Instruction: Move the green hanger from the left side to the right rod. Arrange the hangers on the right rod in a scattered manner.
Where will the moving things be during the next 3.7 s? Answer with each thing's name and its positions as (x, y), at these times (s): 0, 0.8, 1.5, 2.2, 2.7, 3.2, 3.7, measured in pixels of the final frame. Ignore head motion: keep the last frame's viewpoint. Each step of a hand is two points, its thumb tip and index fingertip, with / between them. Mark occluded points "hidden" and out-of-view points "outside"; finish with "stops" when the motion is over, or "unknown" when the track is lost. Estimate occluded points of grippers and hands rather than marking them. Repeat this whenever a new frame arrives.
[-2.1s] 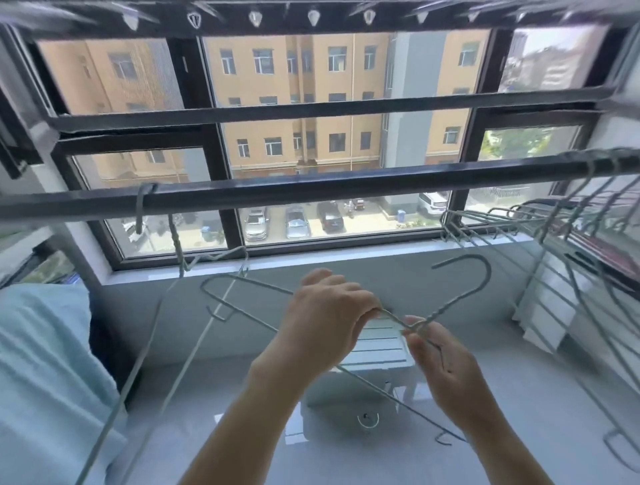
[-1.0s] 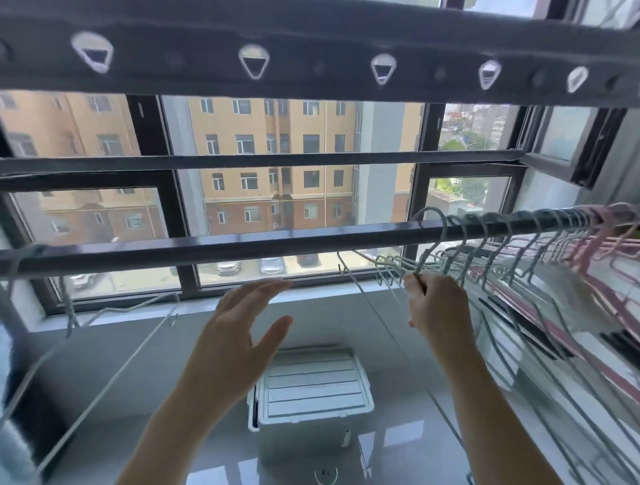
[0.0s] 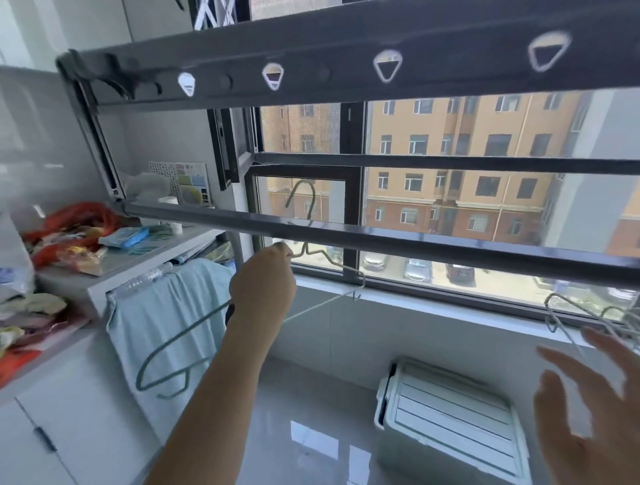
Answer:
green wire hanger: (595, 345) (595, 345) (595, 345) (628, 404) hidden hidden hidden
green wire hanger: hidden (458, 397) (631, 406) (560, 380) hidden hidden hidden

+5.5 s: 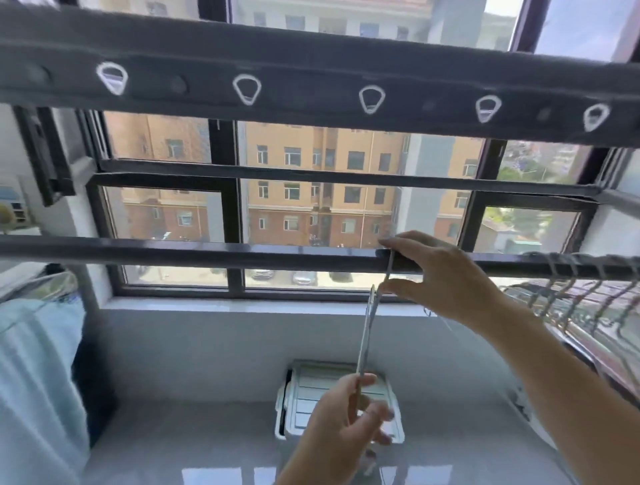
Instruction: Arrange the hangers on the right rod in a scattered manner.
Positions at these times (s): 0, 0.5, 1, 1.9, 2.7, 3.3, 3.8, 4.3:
green wire hanger: (368, 335) (156, 327) hidden hidden hidden outside stops
green wire hanger: (529, 366) (529, 366) (529, 366) (529, 366) (529, 366) (425, 341) (227, 338) (47, 346)
left hand: (387, 402)/(380, 383) (120, 379)/(119, 409) unknown
right hand: (380, 289)/(377, 239) (225, 276)/(241, 249) unknown

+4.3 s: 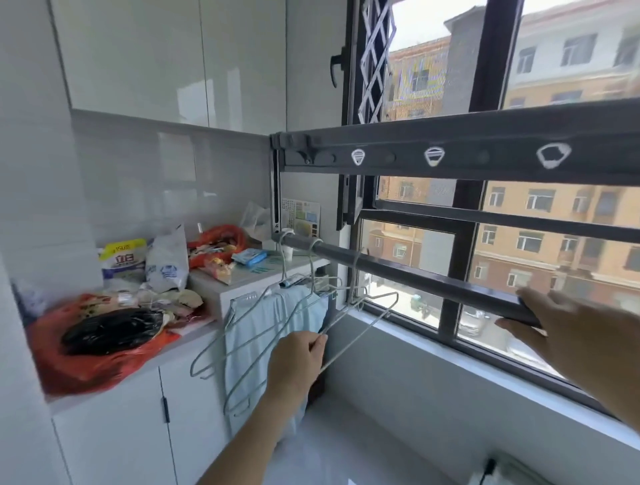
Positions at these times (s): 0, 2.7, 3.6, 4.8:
green wire hanger: (340, 325) (320, 319) hidden (305, 329)
left hand: (325, 332)/(309, 359) (333, 269)/(326, 274) unknown
right hand: (502, 317)/(534, 314) (522, 344)/(546, 316) unknown

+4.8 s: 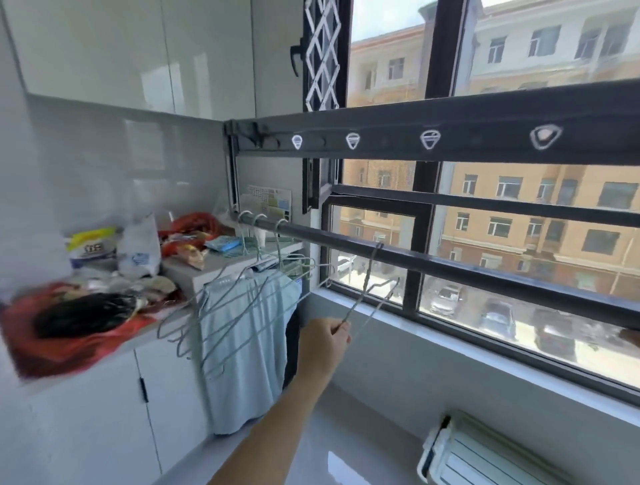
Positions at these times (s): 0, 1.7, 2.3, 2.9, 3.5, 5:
green wire hanger: hidden hidden outside (545, 394) (353, 311) (332, 328)

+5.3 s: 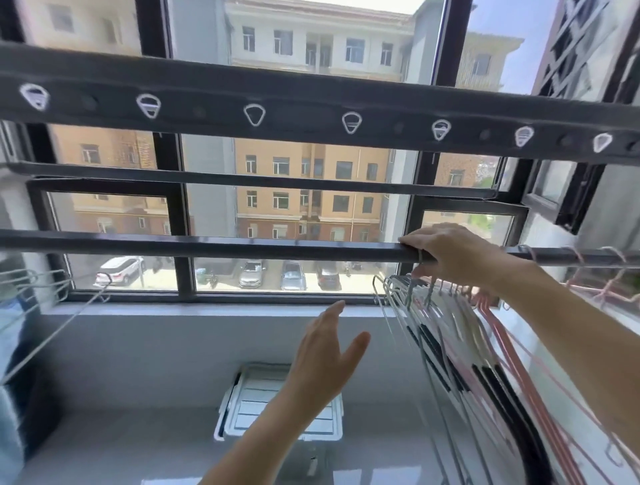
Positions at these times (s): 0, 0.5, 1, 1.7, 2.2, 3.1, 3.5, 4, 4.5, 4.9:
green wire hanger: (415, 330) (265, 335) (97, 328) (23, 326) (2, 334) (69, 345) stops
green wire hanger: (438, 335) hidden hidden hidden hidden hidden (457, 335) (420, 329) (273, 324) (130, 331)
left hand: (367, 327)/(342, 290) (287, 341)/(269, 310) (115, 346)/(115, 327) (28, 343)/(36, 322) (6, 345)/(11, 324) (225, 329)/(211, 288) (445, 355)/(422, 324) (409, 345)/(412, 363) (275, 347)/(269, 370) (147, 368)/(137, 402)
right hand: (412, 276)/(399, 245) (275, 262)/(276, 236) (93, 263)/(106, 233) (12, 263)/(47, 237) outside/(31, 237) (269, 260)/(285, 210) (456, 276)/(448, 236) (413, 272)/(420, 250) (269, 261)/(289, 245) (151, 260)/(176, 244)

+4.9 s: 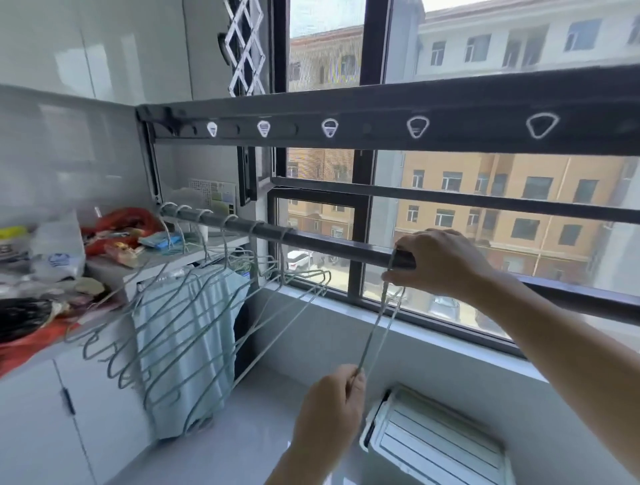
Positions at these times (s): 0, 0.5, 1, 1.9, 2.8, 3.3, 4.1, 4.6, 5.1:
green wire hanger: (375, 335) (329, 323) (323, 325) (318, 331) (310, 341) stops
white hanger with black grips: hidden hidden hidden hidden outside outside (410, 345) (370, 339) (376, 345)
left hand: (365, 370)/(355, 399) (308, 353)/(313, 354) (304, 350)/(310, 339) (321, 342)/(307, 315) outside outside (383, 358)/(379, 334) (361, 355)/(358, 333) (359, 367)/(346, 337)
right hand: (381, 270)/(403, 258) (331, 257)/(352, 246) (328, 256)/(351, 242) (351, 257)/(370, 228) outside outside (394, 270)/(415, 263) (372, 265)/(392, 258) (365, 259)/(384, 255)

